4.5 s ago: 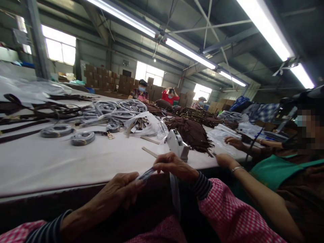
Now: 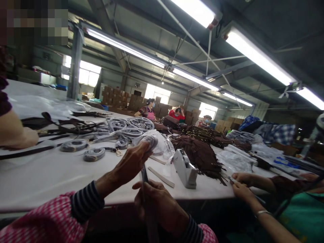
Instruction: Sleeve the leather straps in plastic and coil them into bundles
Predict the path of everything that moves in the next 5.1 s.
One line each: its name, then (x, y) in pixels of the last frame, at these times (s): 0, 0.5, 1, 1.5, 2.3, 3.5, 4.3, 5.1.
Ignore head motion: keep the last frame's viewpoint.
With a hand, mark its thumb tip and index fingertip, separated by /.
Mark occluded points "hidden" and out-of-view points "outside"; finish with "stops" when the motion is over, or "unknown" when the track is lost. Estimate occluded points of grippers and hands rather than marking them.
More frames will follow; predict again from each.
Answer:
plastic-sleeved leather strap with gold clasp: (149, 144) (142, 175) (139, 187) (140, 185) (134, 189) (132, 180) (133, 177) (135, 177)
left hand: (151, 151)/(151, 153) (142, 185)/(138, 186) (135, 189)/(133, 197) unknown
right hand: (146, 180)/(135, 188) (154, 189)/(156, 179) (150, 180)/(153, 183) (149, 178)/(137, 172) (141, 190)/(137, 182) (141, 184)/(137, 181) (141, 185)/(138, 174) (140, 181)/(137, 177)

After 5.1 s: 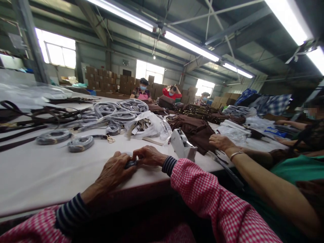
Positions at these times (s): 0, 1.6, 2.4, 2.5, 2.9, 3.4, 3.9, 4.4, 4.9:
plastic-sleeved leather strap with gold clasp: (130, 163) (129, 146) (129, 149) (129, 150) (128, 149) (137, 155) stops
small beige cardboard strip: hidden (149, 153) (136, 146) (133, 147) (135, 145) (137, 149) (139, 152) stops
left hand: (136, 165)/(132, 165) (127, 140)/(128, 140) unknown
right hand: (136, 165)/(133, 162) (157, 156)/(157, 159) (139, 150)/(140, 153) (136, 149)/(136, 151) (139, 148)/(138, 150) (143, 159)/(142, 162) (141, 157)/(139, 154) (139, 157)/(141, 156) (139, 156)/(141, 154)

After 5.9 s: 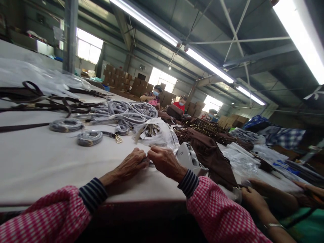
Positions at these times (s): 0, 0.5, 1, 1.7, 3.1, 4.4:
left hand: (150, 161)/(146, 165) (147, 162)/(146, 166) (149, 164)/(146, 169) (147, 160)/(141, 165) (149, 168)/(145, 170) unknown
right hand: (152, 156)/(149, 158) (148, 158)/(148, 159) (147, 161)/(146, 162) (170, 206)/(169, 211) (149, 165)/(149, 166) (143, 185)/(146, 166)

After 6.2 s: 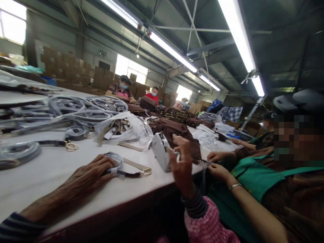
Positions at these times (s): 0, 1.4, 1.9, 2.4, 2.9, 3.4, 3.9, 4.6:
plastic-sleeved leather strap with gold clasp: (112, 164) (131, 153) (130, 155) (128, 154) (128, 155) (126, 159) (123, 169) (92, 95)
piece of clear tape: hidden (177, 158) (141, 157) (133, 153) hidden hidden hidden hidden
left hand: (114, 174)/(116, 170) (133, 152)/(131, 155) (133, 154)/(132, 157) (131, 154)/(130, 159) (129, 153)/(128, 160) (129, 154)/(127, 162) (115, 150)/(117, 154) (102, 163)/(99, 164)
right hand: (168, 150)/(169, 139) (175, 158)/(178, 164) (140, 157)/(144, 162) (131, 153)/(136, 158) (130, 150)/(135, 157) (133, 157)/(130, 153) (132, 164)/(131, 164) (98, 110)/(99, 106)

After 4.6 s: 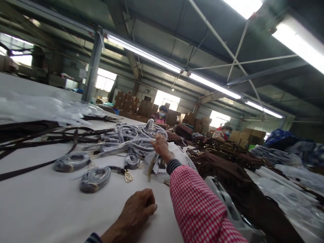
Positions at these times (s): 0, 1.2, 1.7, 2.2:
left hand: (154, 208)/(151, 208) (151, 237)/(147, 234) outside/(179, 238) (177, 209)/(174, 191)

